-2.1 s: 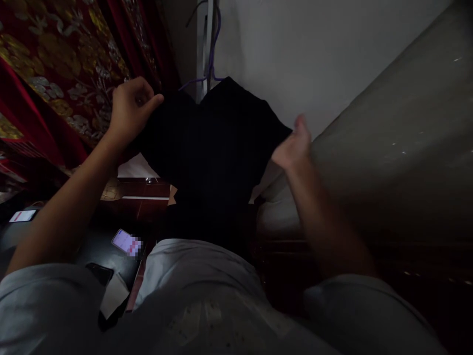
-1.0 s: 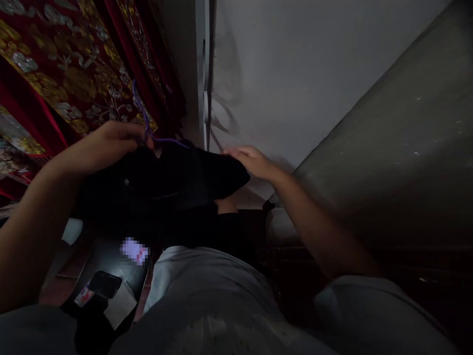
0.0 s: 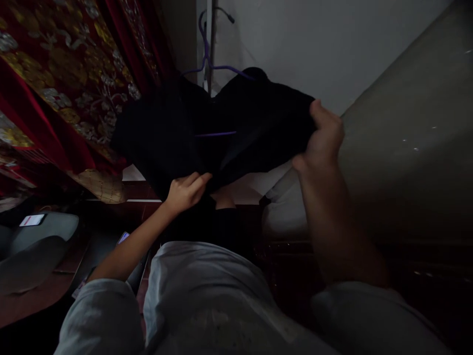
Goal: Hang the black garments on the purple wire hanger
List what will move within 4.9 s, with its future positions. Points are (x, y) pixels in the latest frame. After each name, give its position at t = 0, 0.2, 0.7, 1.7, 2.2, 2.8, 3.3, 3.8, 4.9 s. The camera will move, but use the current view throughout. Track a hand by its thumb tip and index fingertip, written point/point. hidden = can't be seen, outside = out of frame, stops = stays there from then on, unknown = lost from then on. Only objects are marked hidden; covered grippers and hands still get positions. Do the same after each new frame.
black garment: (211, 138) (210, 142) (216, 149) (208, 151) (218, 151) (205, 168) (219, 184) (213, 201) (219, 180)
left hand: (204, 182)/(207, 176) (206, 187)/(202, 186) (217, 214)/(204, 197) (215, 207)/(218, 206) (224, 125)/(219, 124) (142, 164)/(144, 168) (214, 182)/(214, 181) (207, 196)/(200, 203) (166, 179)/(163, 182)
right hand: (310, 103)/(297, 110) (308, 108)/(300, 110) (210, 209)/(216, 209) (220, 96)/(218, 109) (221, 119)/(223, 137) (221, 182)/(221, 191) (229, 177)/(221, 176) (230, 193)/(244, 196) (246, 124)/(252, 136)

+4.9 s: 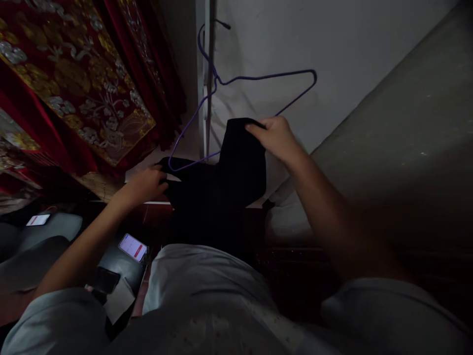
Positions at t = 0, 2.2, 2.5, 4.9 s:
black garment: (218, 182) (229, 138) (217, 140) (193, 220)
purple wire hanger: (225, 104) (195, 86) (159, 102) hidden
left hand: (167, 181)/(164, 184) (166, 98)/(158, 119) (167, 94)/(164, 105) unknown
right hand: (246, 128)/(251, 139) (345, 78)/(278, 110) (293, 71)/(246, 98) (232, 246)/(220, 220)

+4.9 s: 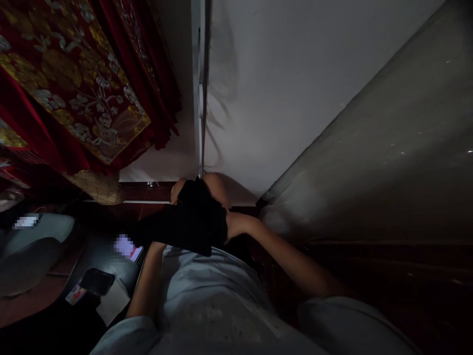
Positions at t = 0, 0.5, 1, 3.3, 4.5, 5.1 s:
black garment: (188, 219) (194, 167) (195, 140) (198, 160) (201, 152) (208, 159)
purple wire hanger: hidden (221, 134) (226, 93) (209, 104) stops
right hand: (227, 244)/(215, 219) (242, 174)/(244, 152) (255, 122)/(277, 96) (207, 200)/(208, 206) (226, 117)/(224, 135) (209, 120)/(208, 139)

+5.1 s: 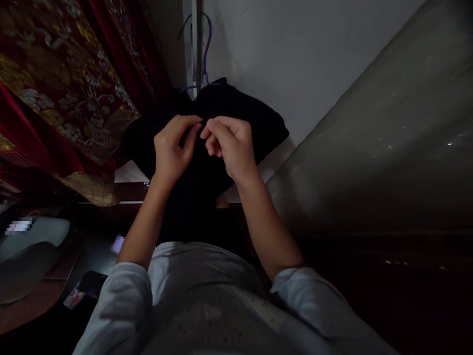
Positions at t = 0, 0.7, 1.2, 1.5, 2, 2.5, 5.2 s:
black garment: (203, 158) (207, 161) (206, 201) (199, 199) (214, 167) (192, 179) (189, 150)
purple wire hanger: (203, 97) (203, 97) (203, 97) (203, 97) (203, 97) (203, 97) (142, 91)
left hand: (205, 126)/(207, 122) (169, 170)/(177, 179) (202, 172)/(205, 173) (202, 158)/(209, 167) (180, 175)/(171, 174) (151, 178)/(142, 182) (159, 92)/(186, 104)
right hand: (203, 118)/(202, 138) (223, 178)/(223, 185) (205, 183)/(205, 177) (201, 187)/(199, 186) (249, 110)/(253, 108) (216, 136)/(226, 142) (202, 231)/(211, 216)

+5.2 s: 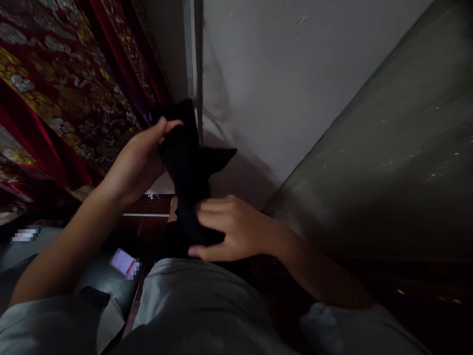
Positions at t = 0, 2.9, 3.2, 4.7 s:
black garment: (188, 173) (193, 164) (190, 167) (205, 170)
purple wire hanger: (152, 120) (195, 127) stops
right hand: (198, 248)/(208, 233) (202, 187)/(202, 195) unknown

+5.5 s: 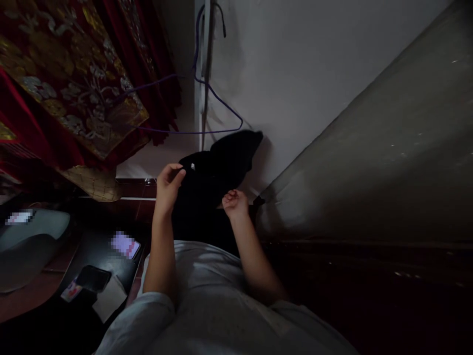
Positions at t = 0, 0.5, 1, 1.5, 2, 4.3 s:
black garment: (211, 182) (208, 201) (226, 182) (205, 169) (216, 169) (186, 171)
purple wire hanger: (186, 104) (186, 104) (186, 104) (186, 104) (186, 104) (139, 96)
left hand: (185, 170)/(179, 168) (209, 172)/(207, 169) (189, 192)/(183, 186) (157, 167)/(152, 166) (161, 180)/(157, 179) (153, 83)/(155, 99)
right hand: (233, 188)/(235, 192) (199, 188)/(196, 181) (246, 134)/(256, 135) (235, 126)/(249, 133) (252, 126)/(266, 134) (280, 88)/(208, 155)

